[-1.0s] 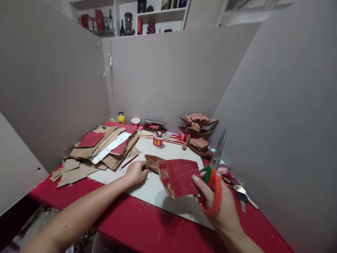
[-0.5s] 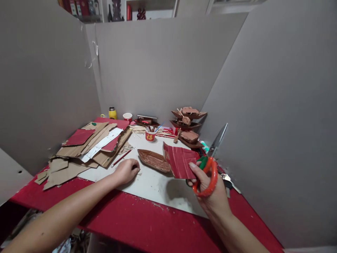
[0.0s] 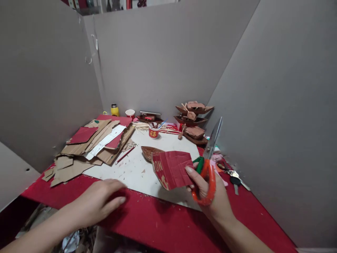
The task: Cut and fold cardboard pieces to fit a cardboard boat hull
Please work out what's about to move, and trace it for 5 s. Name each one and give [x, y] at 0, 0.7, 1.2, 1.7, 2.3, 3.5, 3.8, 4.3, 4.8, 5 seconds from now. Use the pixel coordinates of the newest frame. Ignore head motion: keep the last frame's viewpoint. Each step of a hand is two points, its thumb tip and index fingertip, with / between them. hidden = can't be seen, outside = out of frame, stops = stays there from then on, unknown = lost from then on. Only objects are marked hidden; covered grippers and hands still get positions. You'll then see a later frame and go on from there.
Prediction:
red and brown cardboard piece with lettering: [173, 169] [171, 170] [167, 167] [171, 167] [169, 169] [168, 170] [170, 171] [165, 176] [162, 175] [162, 169]
scissors with orange and green handles: [207, 161] [205, 161] [199, 156] [206, 162] [203, 161] [201, 161] [203, 161] [198, 162] [198, 166] [192, 171]
right hand: [186, 166]/[193, 168] [183, 167]/[191, 168] [183, 161]/[186, 162] [187, 166]/[192, 167] [182, 166]/[190, 167] [182, 165]/[190, 167] [183, 167]/[190, 168] [181, 170]/[187, 171] [180, 172]/[185, 172] [177, 174]/[181, 170]

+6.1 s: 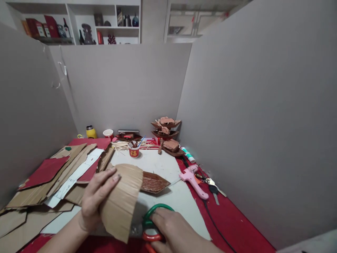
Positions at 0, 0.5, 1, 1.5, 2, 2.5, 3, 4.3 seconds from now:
red and brown cardboard piece with lettering: [122, 199] [144, 217] [156, 199] [146, 173] [144, 173] [145, 178] [146, 178] [143, 177]
scissors with orange and green handles: [145, 231] [144, 219] stops
left hand: [109, 192]/[116, 177] [133, 204]/[143, 192] [134, 173]/[140, 180] [140, 172]/[137, 169] [137, 176]/[135, 175] [137, 182]/[135, 183] [137, 182]/[138, 181] [137, 172]/[136, 169]
right hand: [155, 241]/[152, 233] [169, 209]/[157, 192] [175, 186]/[163, 178] [158, 172]/[150, 173] [157, 171]/[146, 172] [157, 174]/[148, 175] [155, 175]/[150, 175] [147, 179]/[139, 167]

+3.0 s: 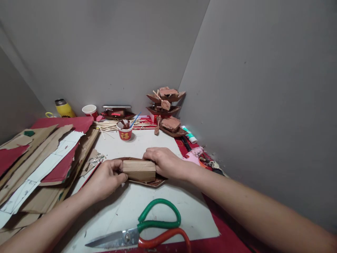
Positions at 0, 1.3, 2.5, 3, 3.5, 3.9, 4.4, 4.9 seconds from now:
red and brown cardboard piece with lettering: [139, 170] [135, 171] [138, 169] [138, 168] [136, 186] [134, 186] [143, 164] [93, 204]
scissors with orange and green handles: [138, 236] [138, 236] [138, 236] [138, 236] [138, 236] [138, 236] [138, 236] outside
brown cardboard boat hull: [147, 181] [147, 181] [128, 179] [126, 181] [119, 172] [129, 239] stops
left hand: [128, 178]/[129, 178] [127, 165]/[126, 160] [118, 156]/[121, 148] [119, 158]/[118, 147] [113, 157]/[113, 145] [111, 158]/[110, 144] [116, 179]/[127, 159] [74, 219]/[90, 190]
right hand: [151, 163]/[144, 165] [141, 174]/[130, 157] [144, 175]/[133, 154] [145, 175]/[135, 151] [162, 187]/[134, 164] [147, 183]/[132, 178] [147, 168]/[147, 174] outside/[129, 226]

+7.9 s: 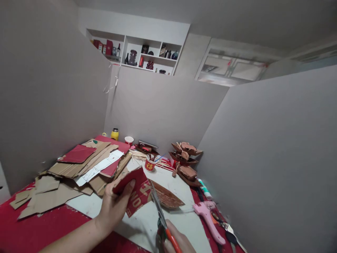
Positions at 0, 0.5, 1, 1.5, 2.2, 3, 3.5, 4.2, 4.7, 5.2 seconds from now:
red and brown cardboard piece with lettering: [133, 190] [136, 189] [134, 188] [136, 195] [136, 198] [145, 210] [144, 211] [119, 244] outside outside
scissors with orange and green handles: hidden [165, 225] [166, 227] [163, 227] [162, 227] [166, 228] [166, 235] [153, 245] outside outside
left hand: [133, 184]/[136, 179] [139, 181]/[138, 176] [137, 181]/[138, 177] [138, 181]/[138, 178] [142, 186]/[144, 186] [148, 194]/[149, 196] [149, 198]/[150, 196] [129, 227]/[131, 223] outside outside

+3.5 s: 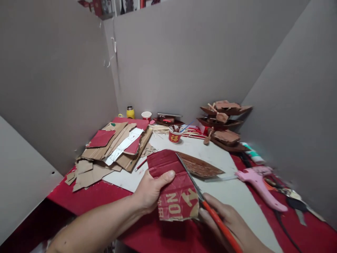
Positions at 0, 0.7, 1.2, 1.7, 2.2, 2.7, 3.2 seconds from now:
red and brown cardboard piece with lettering: [174, 186] [153, 215] outside outside outside [198, 216] [192, 203]
scissors with orange and green handles: [202, 201] [192, 213] [184, 244] [188, 249] [203, 239] [260, 196] [256, 189]
left hand: [178, 173]/[179, 170] [160, 202]/[162, 196] outside/[138, 238] outside/[135, 249] outside/[143, 238] [184, 199]/[187, 214] outside/[179, 251]
right hand: [196, 207]/[198, 212] [188, 228]/[201, 232] outside outside outside [230, 206]/[236, 204] [223, 198]/[226, 195]

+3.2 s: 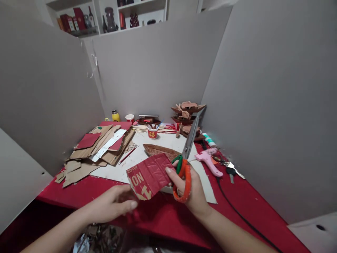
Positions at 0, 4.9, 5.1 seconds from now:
red and brown cardboard piece with lettering: [151, 176] [149, 169] [145, 168]
scissors with orange and green handles: [185, 159] [179, 164] [176, 166]
left hand: [138, 208]/[141, 206] [155, 174]/[162, 174] [151, 167]/[158, 181]
right hand: [166, 167]/[172, 167] [161, 176]/[167, 173] [161, 173]/[167, 171]

